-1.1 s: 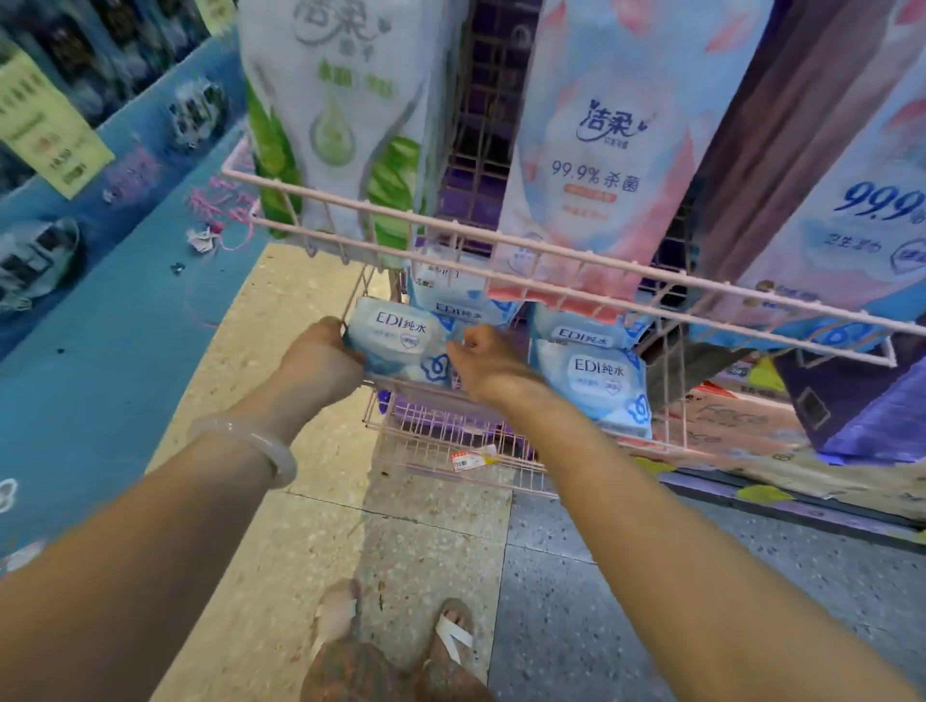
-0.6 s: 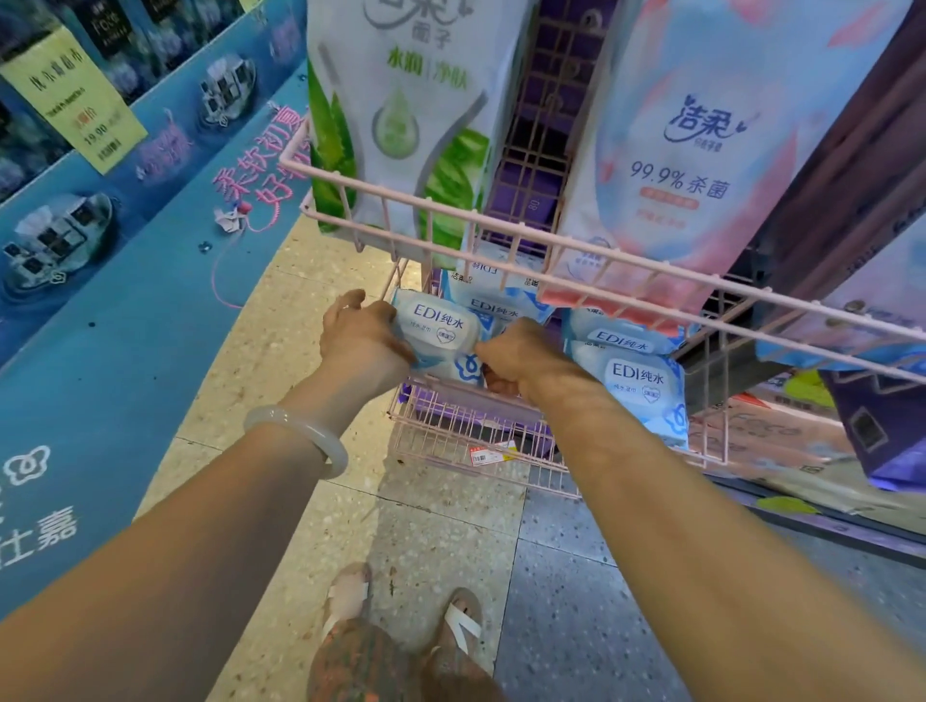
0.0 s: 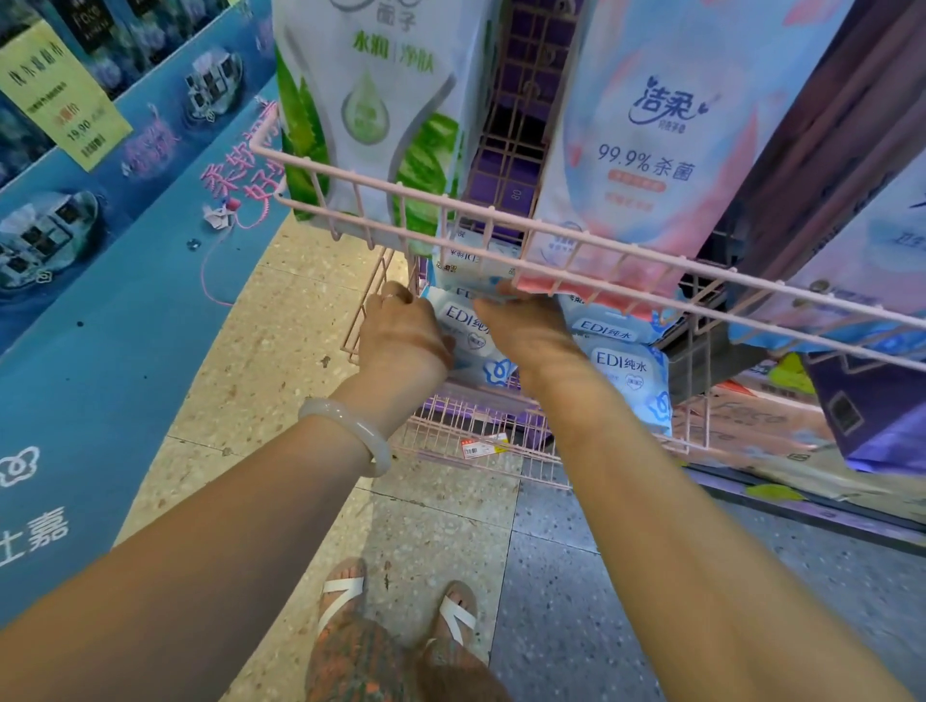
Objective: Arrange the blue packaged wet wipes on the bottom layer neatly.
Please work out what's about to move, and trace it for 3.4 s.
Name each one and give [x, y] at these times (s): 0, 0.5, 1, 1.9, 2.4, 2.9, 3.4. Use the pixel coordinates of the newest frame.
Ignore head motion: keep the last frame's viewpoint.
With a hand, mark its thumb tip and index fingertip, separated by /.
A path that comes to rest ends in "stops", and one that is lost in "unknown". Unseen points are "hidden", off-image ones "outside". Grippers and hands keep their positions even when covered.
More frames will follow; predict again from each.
left hand: [447, 328]/[416, 311] [469, 341]/[437, 320] [502, 356]/[472, 251] [522, 352]/[501, 263] [485, 356]/[451, 303] [515, 409]/[469, 326] [469, 419]/[436, 325]
right hand: [480, 294]/[490, 288] [485, 359]/[501, 344] [547, 349]/[626, 290] [527, 370]/[565, 302] [552, 376]/[587, 327] [560, 429]/[603, 369] [573, 483]/[630, 416]

